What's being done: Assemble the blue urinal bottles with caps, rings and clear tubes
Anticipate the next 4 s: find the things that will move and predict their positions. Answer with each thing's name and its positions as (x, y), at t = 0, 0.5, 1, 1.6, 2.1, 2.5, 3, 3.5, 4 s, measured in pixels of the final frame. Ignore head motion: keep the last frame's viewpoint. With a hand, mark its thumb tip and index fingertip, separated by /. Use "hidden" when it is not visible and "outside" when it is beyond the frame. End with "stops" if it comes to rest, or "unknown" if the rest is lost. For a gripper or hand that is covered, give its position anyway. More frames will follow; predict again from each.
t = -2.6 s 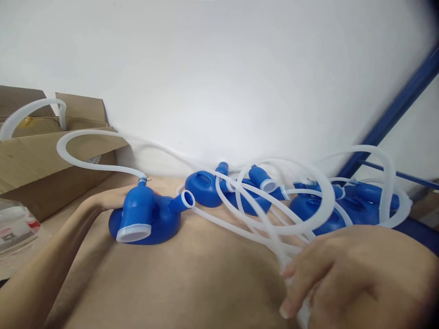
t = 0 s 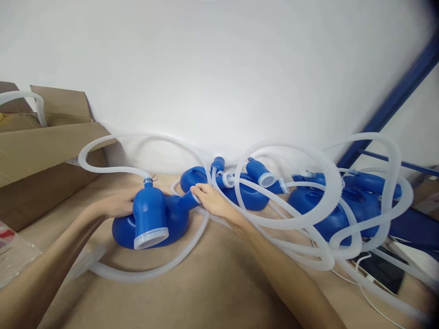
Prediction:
blue urinal bottle: (156, 222) (146, 218) (127, 217) (107, 216) (109, 218) (105, 212) stops
blue funnel cup with handle: (150, 217) (139, 211) (133, 222) (124, 235) (139, 247) (140, 250) (186, 245) (206, 223) (201, 174)
white ring: (196, 195) (192, 224) (200, 187) (179, 217) (176, 226) (181, 229) stops
clear corrugated tube: (206, 174) (206, 174) (194, 187) (183, 200) (193, 206) (206, 213) (218, 213) (206, 253) (197, 219)
clear cap with strap: (151, 239) (140, 231) (134, 244) (126, 261) (142, 275) (138, 279) (200, 272) (231, 237) (231, 174)
left hand: (156, 209)/(165, 201) (148, 204)/(159, 196) unknown
right hand: (191, 185)/(201, 195) (189, 225)/(209, 227) (202, 183)/(201, 193) (176, 204)/(180, 213) (167, 240)/(165, 218) (144, 247)/(154, 220) (173, 199)/(181, 214) (191, 178)/(183, 194) (210, 182)/(213, 160)

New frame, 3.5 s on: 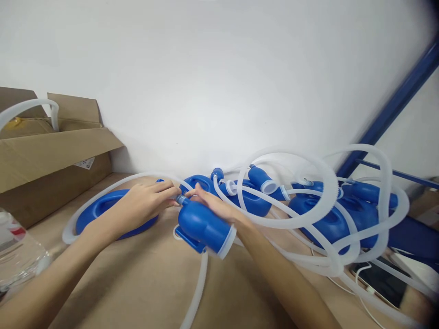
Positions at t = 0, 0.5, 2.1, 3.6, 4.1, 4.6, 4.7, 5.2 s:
blue urinal bottle: (110, 210) (110, 210) (110, 210) hidden (129, 214) stops
blue funnel cup with handle: (204, 227) (201, 180) (209, 188) (224, 249) (192, 193) (177, 184) (178, 184) (183, 189)
clear corrugated tube: (204, 256) (196, 223) (203, 226) (191, 234) stops
clear cap with strap: (228, 241) (229, 180) (237, 181) (217, 222) (217, 186) (210, 180) (211, 179) (214, 183)
left hand: (176, 198)/(179, 196) (171, 182)/(169, 172) (195, 196)/(178, 211) unknown
right hand: (192, 183)/(184, 198) (209, 188)/(213, 167) (212, 194)/(221, 173) (209, 238)/(206, 207) (200, 191)/(209, 175) (210, 178)/(213, 183) (209, 182)/(211, 179) (211, 175)/(199, 168)

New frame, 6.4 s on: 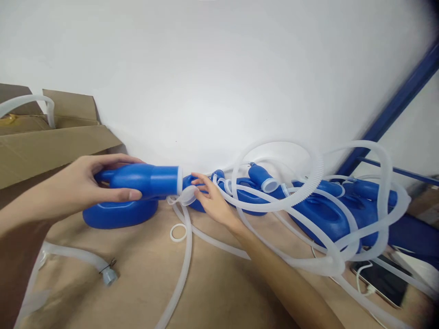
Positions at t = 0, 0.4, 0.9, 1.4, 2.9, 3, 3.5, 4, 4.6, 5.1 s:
blue urinal bottle: (120, 209) (120, 209) (120, 209) (120, 209) (120, 209) (116, 204) (124, 198) (145, 165) (159, 176) (164, 175)
blue funnel cup with handle: (144, 181) (162, 188) (154, 190) (150, 196) (125, 158) (128, 159) (133, 166) (162, 143) (158, 156) (166, 156)
clear cap with strap: (188, 195) (194, 210) (192, 217) (150, 238) stops
white ring: (180, 180) (197, 189) (189, 191) (179, 202) (167, 235) stops
clear corrugated tube: (288, 202) (288, 202) (288, 202) (288, 202) (288, 202) (288, 202) (288, 202) (288, 202) (288, 202) (300, 205)
left hand: (144, 189)/(141, 166) (161, 199)/(161, 175) (147, 196)/(152, 174) (151, 208)/(151, 183) (129, 156)/(112, 153) (131, 157)/(116, 154) (142, 167)/(130, 162) (146, 171)/(138, 166) (173, 210)/(171, 189) (175, 187)/(178, 181)
right hand: (194, 190)/(189, 177) (168, 221)/(173, 202) (180, 205)/(175, 218) (166, 222)/(171, 210) (147, 203)/(158, 170) (145, 197)/(157, 169) (150, 191)/(160, 176) (165, 169)/(179, 161) (172, 174)/(181, 164) (207, 184)/(214, 176)

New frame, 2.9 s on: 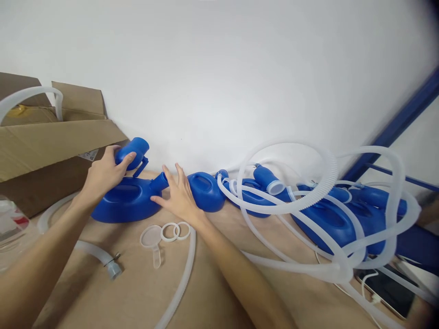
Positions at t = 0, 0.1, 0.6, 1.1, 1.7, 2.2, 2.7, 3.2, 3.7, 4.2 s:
blue urinal bottle: (128, 200) (128, 200) (135, 194) (156, 162) (165, 173) (172, 173) stops
blue funnel cup with handle: (132, 154) (134, 155) (140, 162) (168, 140) (164, 153) (174, 153) stops
blue funnel cup with handle: (222, 176) (222, 176) (222, 176) (222, 176) (222, 176) (222, 176) (223, 176) (218, 176) (250, 131) (310, 138)
clear cap with strap: hidden hidden hidden hidden hidden hidden hidden hidden (244, 105) (322, 104)
clear corrugated tube: (298, 206) (298, 206) (298, 206) (298, 206) (298, 206) (311, 208) (337, 248) (332, 234) (426, 261) outside
left hand: (136, 152)/(119, 149) (138, 153)/(123, 150) (148, 164)/(136, 158) (152, 168)/(144, 163) (177, 208)/(175, 187) (181, 185)/(183, 179) (219, 179)/(222, 172) (221, 171)/(215, 175) (260, 156)/(249, 165) (281, 177)/(273, 185)
right hand: (152, 199)/(163, 167) (150, 194)/(162, 166) (155, 188)/(165, 174) (170, 167)/(184, 159) (177, 172)/(186, 162) (212, 184)/(219, 175) (228, 195)/(237, 182) (226, 193)/(234, 185) (288, 153)/(278, 142) (294, 159)/(328, 136)

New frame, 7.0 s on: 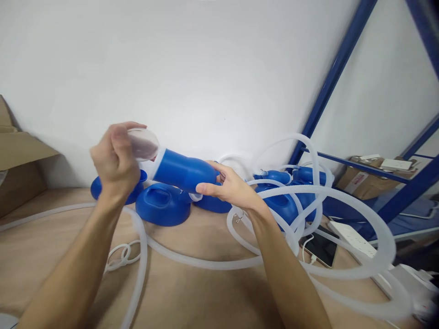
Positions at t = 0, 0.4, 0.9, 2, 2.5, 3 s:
blue funnel cup with handle: (184, 173) (174, 177) (169, 180) (164, 182) (167, 182) (159, 182)
clear cap with strap: (143, 144) (79, 279) stops
white ring: (157, 163) (145, 175) (142, 182) (137, 182) (138, 180) (80, 259)
left hand: (127, 130)/(150, 132) (153, 140)/(157, 134) (166, 155)/(165, 164) unknown
right hand: (189, 184)/(188, 170) (181, 197)/(187, 160) (182, 197)/(182, 161) (176, 202)/(180, 162) (181, 206)/(181, 162) (186, 198)/(187, 156)

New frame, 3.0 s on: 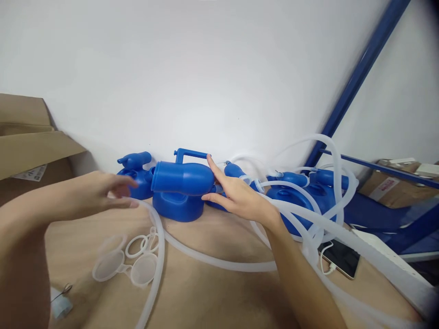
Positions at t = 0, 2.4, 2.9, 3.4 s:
blue funnel cup with handle: (182, 179) (173, 174) (177, 173) (177, 173)
clear corrugated tube: (329, 228) (271, 223) (275, 208) (321, 165)
right hand: (202, 196)/(204, 155) (198, 219)/(195, 222) (195, 208)/(198, 211) (207, 202)/(207, 203)

